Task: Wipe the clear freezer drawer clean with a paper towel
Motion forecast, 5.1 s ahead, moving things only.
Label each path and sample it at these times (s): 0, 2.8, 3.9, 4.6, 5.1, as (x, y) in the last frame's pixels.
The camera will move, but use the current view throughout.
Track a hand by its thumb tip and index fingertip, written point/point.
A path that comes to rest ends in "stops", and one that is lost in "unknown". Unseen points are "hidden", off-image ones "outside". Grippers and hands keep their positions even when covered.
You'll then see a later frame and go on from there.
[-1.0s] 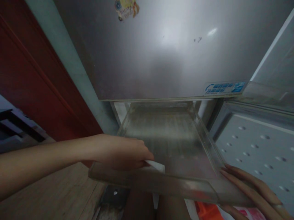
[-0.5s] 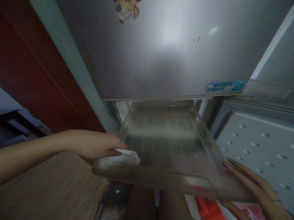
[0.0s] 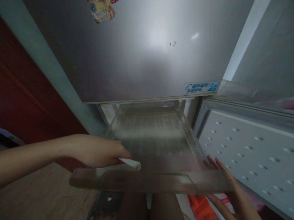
clear plastic freezer drawer: (151, 147) (145, 178) (152, 158) (148, 145) (144, 142)
white paper towel: (130, 164) (109, 174) (109, 149) (125, 137) (190, 181)
left hand: (120, 165)/(123, 177) (109, 165)/(113, 165) (108, 143)/(112, 143) (117, 143)/(127, 135) (179, 180)/(182, 184)
right hand: (210, 189)/(216, 164) (172, 179)/(189, 168) (192, 159)/(195, 145) (181, 148)/(185, 133) (180, 145)/(184, 133)

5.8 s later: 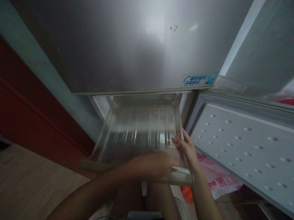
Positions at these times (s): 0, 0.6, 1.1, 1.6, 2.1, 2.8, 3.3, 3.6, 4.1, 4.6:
clear plastic freezer drawer: (142, 136) (145, 140) (143, 141) (142, 142) (142, 142) (142, 140) (142, 136) (142, 135) (143, 137) (142, 138)
white paper towel: (181, 173) (148, 173) (124, 172) (124, 179) (131, 178) (124, 176) (122, 165) (121, 165) (139, 150) (160, 133)
right hand: (176, 137)/(179, 126) (177, 136)/(180, 126) (179, 133)/(181, 123) (183, 134)/(184, 123) (184, 128)/(183, 119) (187, 131)/(185, 122) (187, 124)/(183, 118) (223, 153)/(214, 146) (150, 176)/(145, 172) (148, 172)/(147, 168)

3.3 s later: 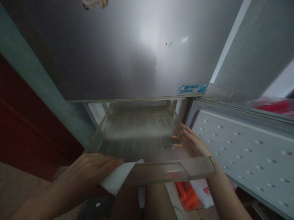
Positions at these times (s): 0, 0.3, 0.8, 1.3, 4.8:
white paper towel: (119, 176) (118, 176) (137, 158) (158, 140) (143, 154)
right hand: (184, 130)/(179, 124) (218, 157)/(209, 151) (149, 186)/(144, 181) (147, 182)/(145, 178) (152, 181)/(140, 186)

